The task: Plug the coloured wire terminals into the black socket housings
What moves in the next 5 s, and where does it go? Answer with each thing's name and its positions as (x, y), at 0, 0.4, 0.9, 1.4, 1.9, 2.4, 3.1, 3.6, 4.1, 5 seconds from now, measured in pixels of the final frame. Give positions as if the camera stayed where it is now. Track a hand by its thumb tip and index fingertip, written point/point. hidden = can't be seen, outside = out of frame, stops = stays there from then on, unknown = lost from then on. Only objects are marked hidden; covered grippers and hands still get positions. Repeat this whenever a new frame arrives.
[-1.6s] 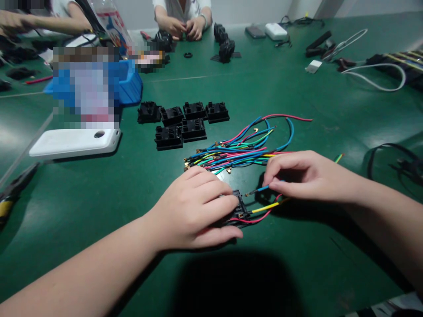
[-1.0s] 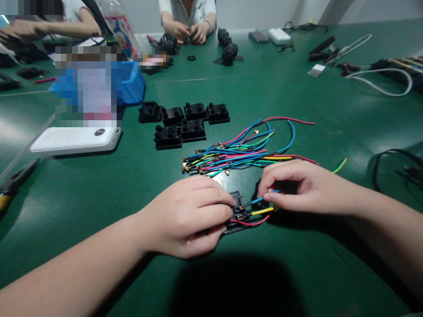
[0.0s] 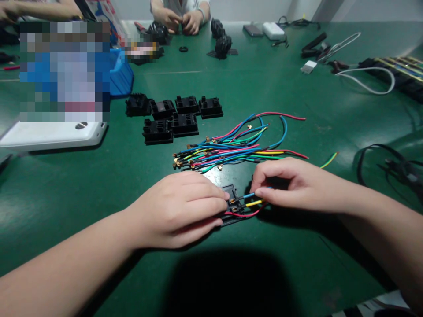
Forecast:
blue wire with brass terminal: (264, 191) (257, 195) (253, 196) (252, 195) (250, 195) (261, 191) (264, 189) (263, 189) (249, 196) (245, 195)
right hand: (255, 194)/(259, 199) (257, 198)/(258, 204) (257, 199)/(255, 204) (256, 200)/(249, 199) (255, 198)/(249, 201) (253, 199)/(248, 200) (252, 198)/(249, 199) (252, 197)/(249, 200) (253, 199)/(239, 201) (246, 211)/(241, 217)

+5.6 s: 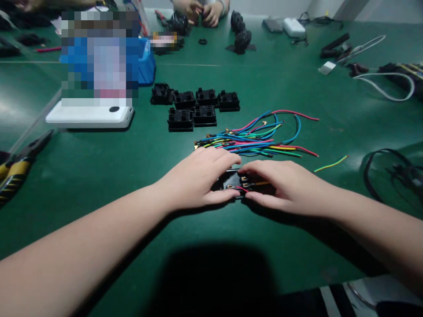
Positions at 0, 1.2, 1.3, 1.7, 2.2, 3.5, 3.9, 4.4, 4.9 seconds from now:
black socket housing with red and yellow wires: (231, 184) (233, 183) (233, 184) (233, 183) (234, 184) (234, 183) (242, 186) stops
left hand: (238, 194)/(240, 168) (239, 197)/(228, 179) (239, 197)/(228, 179) (239, 196)/(230, 177) (238, 196)/(230, 178) (239, 196)/(227, 178) (236, 193)/(241, 185) stops
right hand: (249, 196)/(239, 178) (247, 187)/(248, 181) (249, 190)/(250, 181) (248, 189)/(249, 182) (244, 185)/(250, 180) (246, 181)/(250, 180) (251, 179)/(249, 179) stops

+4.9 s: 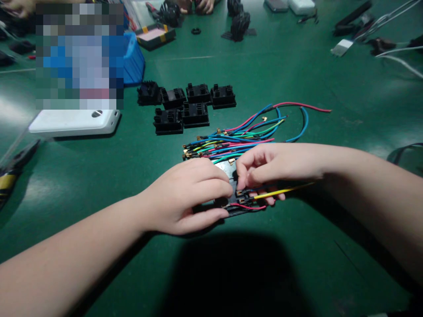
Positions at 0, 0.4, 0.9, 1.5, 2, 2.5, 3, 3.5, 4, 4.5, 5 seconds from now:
black socket housing with red and yellow wires: (235, 198) (231, 207) (232, 207) (236, 212) (235, 214) (233, 188) (232, 187) (231, 190) (233, 189) (230, 191) (225, 202)
blue wire with brass terminal: (259, 188) (256, 199) hidden hidden (261, 202) (257, 178) (259, 178) (261, 177) (263, 177) hidden hidden
left hand: (228, 211)/(233, 202) (223, 196)/(205, 202) (230, 227)/(205, 209) (230, 221)/(206, 207) (230, 219)/(205, 209) (231, 211)/(202, 205) (229, 208)/(204, 207) (222, 179)/(185, 196) (224, 186)/(194, 197) (229, 193)/(200, 198) (235, 210)/(205, 206)
right hand: (245, 189)/(244, 191) (250, 200)/(246, 201) (247, 207)/(252, 205) (251, 214)/(255, 207) (252, 227)/(256, 210) (244, 195)/(254, 185) (239, 190)/(259, 179) (236, 184)/(254, 181) (238, 158)/(246, 183) (235, 186)/(250, 181) (230, 195)/(239, 195)

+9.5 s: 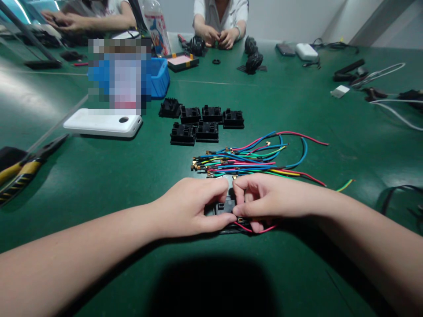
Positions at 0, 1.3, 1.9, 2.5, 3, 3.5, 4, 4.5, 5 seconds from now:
left hand: (234, 218)/(217, 209) (234, 222)/(216, 210) (233, 222)/(217, 211) (232, 219)/(214, 209) (230, 216)/(219, 208) (228, 208)/(219, 208) (217, 182)/(220, 176) stops
right hand: (233, 218)/(242, 211) (231, 218)/(243, 211) (238, 218)/(241, 210) (250, 179)/(250, 187) (293, 171)/(291, 173) (307, 167)/(303, 172) (308, 171)/(308, 175) (311, 174)/(310, 177) (313, 180)/(309, 182)

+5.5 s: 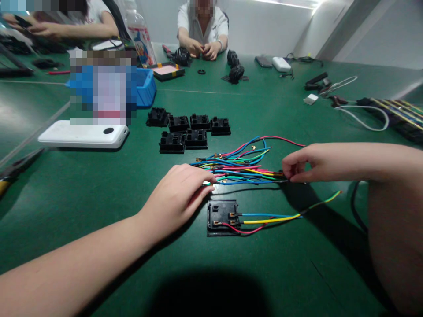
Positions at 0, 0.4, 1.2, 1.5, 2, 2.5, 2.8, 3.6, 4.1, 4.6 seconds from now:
blue wire with brass terminal: (256, 183) (265, 187) (250, 143) (242, 166) (235, 163) (224, 179) (226, 188) (222, 191) stops
left hand: (212, 189)/(215, 184) (214, 194)/(215, 193) (179, 151)/(180, 154) (167, 144)/(171, 150) (189, 167)/(198, 143) (199, 190)/(217, 181) (205, 193)/(212, 187) (214, 195)/(201, 195) (212, 195)/(203, 194) (212, 194)/(203, 191)
right hand: (294, 181)/(292, 183) (286, 178)/(282, 185) (281, 130)/(292, 141) (261, 154)/(286, 166) (256, 164)/(271, 171) (254, 184)/(231, 183) (254, 192)/(236, 190) (242, 192)/(250, 200) (239, 191)/(242, 196) (252, 188)/(251, 200)

